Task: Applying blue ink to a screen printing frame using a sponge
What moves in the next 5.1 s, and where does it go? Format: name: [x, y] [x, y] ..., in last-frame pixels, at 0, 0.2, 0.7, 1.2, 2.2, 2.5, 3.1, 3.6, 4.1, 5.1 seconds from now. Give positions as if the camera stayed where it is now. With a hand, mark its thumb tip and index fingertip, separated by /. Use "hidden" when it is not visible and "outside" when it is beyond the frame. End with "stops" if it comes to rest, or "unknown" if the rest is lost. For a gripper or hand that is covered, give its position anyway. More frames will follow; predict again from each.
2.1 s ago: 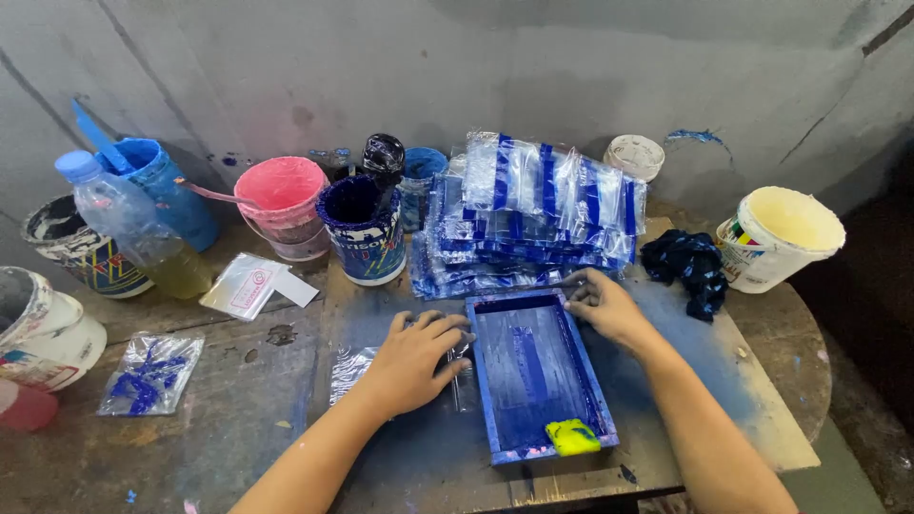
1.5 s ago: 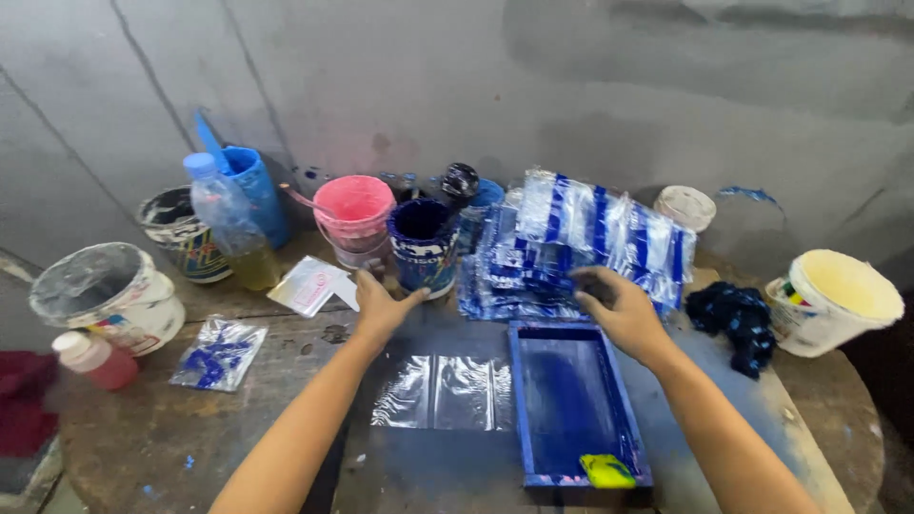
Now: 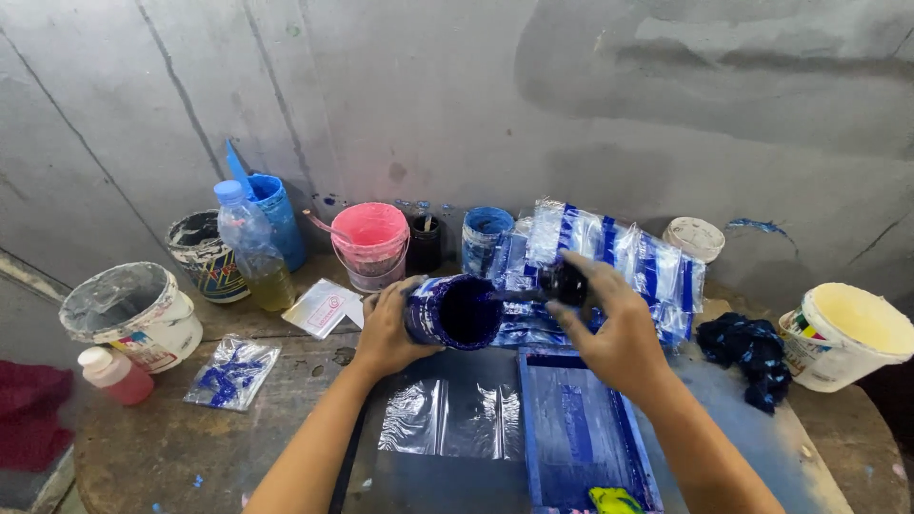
dark blue ink can: [451, 313] [452, 316] [463, 316] [475, 320] [492, 330] stops
ink-coated black ladle: [554, 287] [550, 301] [591, 296] [662, 279] [800, 279] [867, 293] [771, 305] [721, 304] [741, 305] hidden
left hand: [444, 350]/[421, 284] [436, 350]/[422, 283] [446, 345]/[431, 285] [459, 349]/[440, 286] [476, 364]/[457, 300] [470, 363]/[465, 303] [477, 364]/[459, 304] stops
right hand: [551, 306]/[561, 250] [536, 319]/[551, 270] [576, 307]/[595, 262] [663, 287]/[679, 255] [817, 284]/[827, 240] [859, 287]/[859, 248] [762, 303]/[766, 271] [708, 307]/[714, 273] [730, 308]/[735, 275] unknown

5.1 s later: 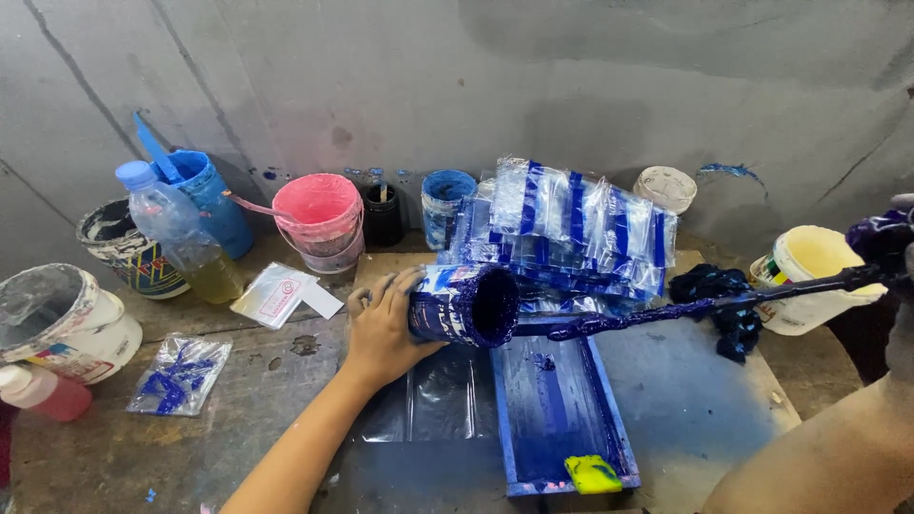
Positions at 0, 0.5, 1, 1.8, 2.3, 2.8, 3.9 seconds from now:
dark blue ink can: [463, 304] [463, 302] [463, 304] [432, 274] [393, 257] stops
ink-coated black ladle: hidden hidden [863, 237] [527, 254] [440, 186] stops
left hand: [443, 339]/[421, 277] [443, 337]/[420, 276] [449, 341]/[419, 275] [439, 329]/[394, 267] [415, 313]/[360, 269] [392, 309]/[329, 273] [522, 481]/[503, 384]

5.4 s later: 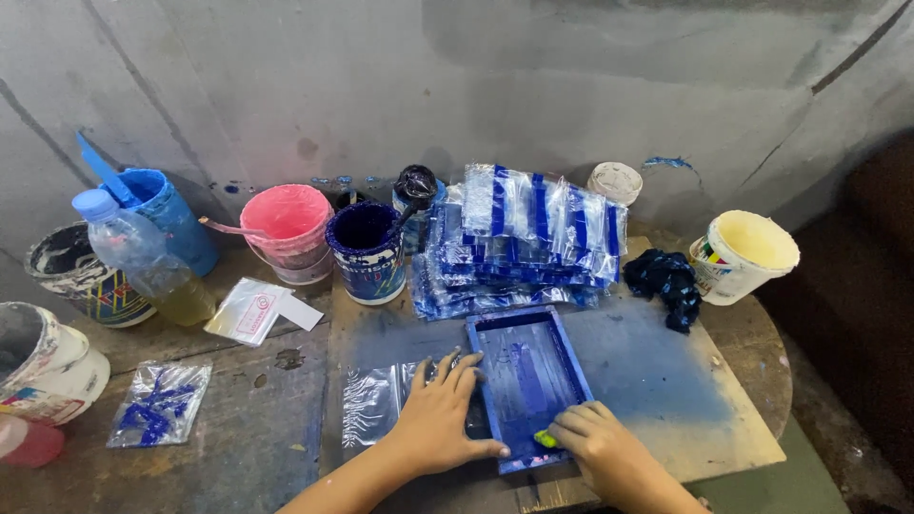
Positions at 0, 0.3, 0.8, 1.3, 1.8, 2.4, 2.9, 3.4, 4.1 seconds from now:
yellow sponge: [547, 438] [513, 351] [496, 362] [528, 436] [508, 326] [547, 448] [532, 317] [562, 437] [539, 330]
left hand: [512, 454]/[477, 376] [511, 453]/[476, 379] [510, 451]/[478, 373] [507, 442]/[475, 380] [504, 428]/[480, 361] stops
right hand: [563, 445]/[546, 433] [526, 355]/[515, 345] [522, 362]/[497, 352] [545, 437]/[528, 433] [518, 326]/[510, 320] [565, 454]/[543, 441] [541, 320]/[531, 313] [582, 447]/[560, 431] [545, 331]/[542, 332]

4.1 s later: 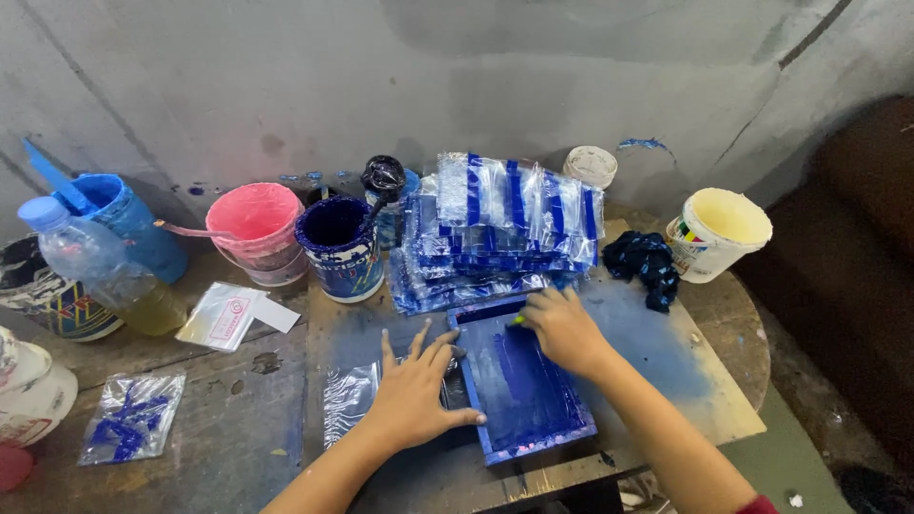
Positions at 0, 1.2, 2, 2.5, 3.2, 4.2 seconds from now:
yellow sponge: [518, 320] [515, 402] [529, 418] [511, 317] [529, 382] [520, 415]
left hand: [489, 419]/[459, 353] [487, 421]/[459, 352] [488, 421]/[458, 354] [488, 419]/[460, 352] [489, 421]/[458, 356] [488, 422]/[463, 383]
right hand: [526, 320]/[524, 321] [521, 407]/[519, 395] [545, 424]/[531, 415] [524, 315]/[516, 316] [546, 380]/[532, 382] [529, 417]/[521, 416]

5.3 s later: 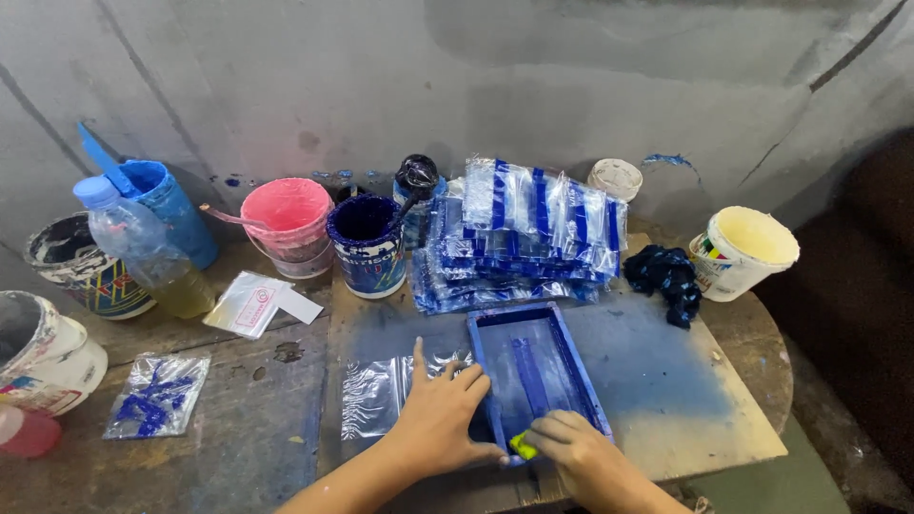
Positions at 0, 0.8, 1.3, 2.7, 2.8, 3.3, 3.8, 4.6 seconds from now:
yellow sponge: [524, 445] [520, 344] [553, 439] [557, 349] [544, 324] [548, 358] [575, 438] [534, 378]
left hand: [512, 464]/[484, 390] [507, 454]/[484, 391] [506, 455]/[484, 396] [491, 432]/[480, 387] [493, 437]/[480, 387] stops
right hand: [547, 451]/[524, 437] [538, 345]/[520, 338] [576, 436]/[549, 433] [576, 355]/[562, 350] [558, 328]/[550, 324] [576, 358]/[553, 350] [606, 444]/[577, 430] [562, 383]/[534, 372]

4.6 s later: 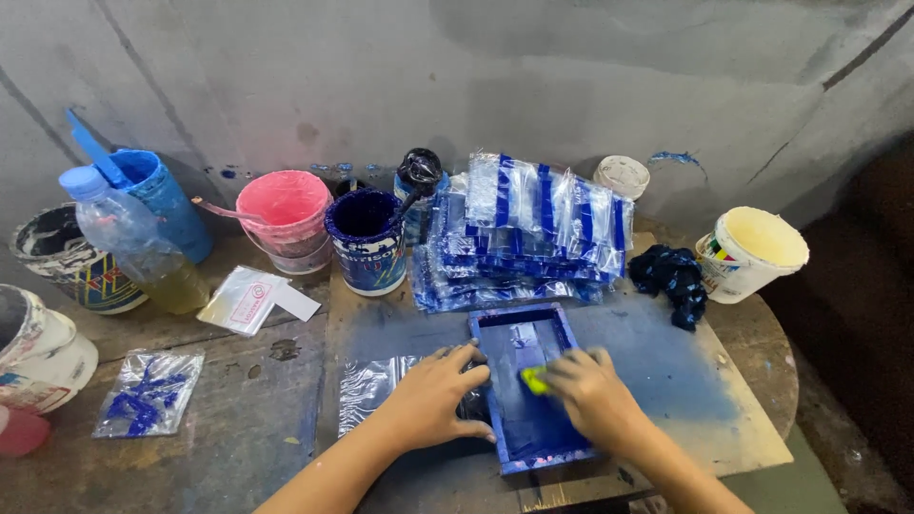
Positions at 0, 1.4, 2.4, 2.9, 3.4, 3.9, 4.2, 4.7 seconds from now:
yellow sponge: [536, 380] [563, 418] [545, 421] [506, 331] [517, 412] [528, 369] [511, 322] [547, 443]
left hand: [495, 443]/[483, 384] [488, 424]/[481, 376] [492, 418]/[480, 368] [495, 434]/[481, 363] [496, 434]/[476, 361] [504, 434]/[479, 364] [508, 444]/[479, 357] [509, 445]/[485, 359]
right hand: [564, 385]/[536, 374] [579, 421]/[556, 420] [573, 427]/[546, 413] [519, 333]/[508, 329] [546, 409]/[516, 404] [553, 370]/[532, 372] [527, 324]/[517, 316] [574, 450]/[549, 436]

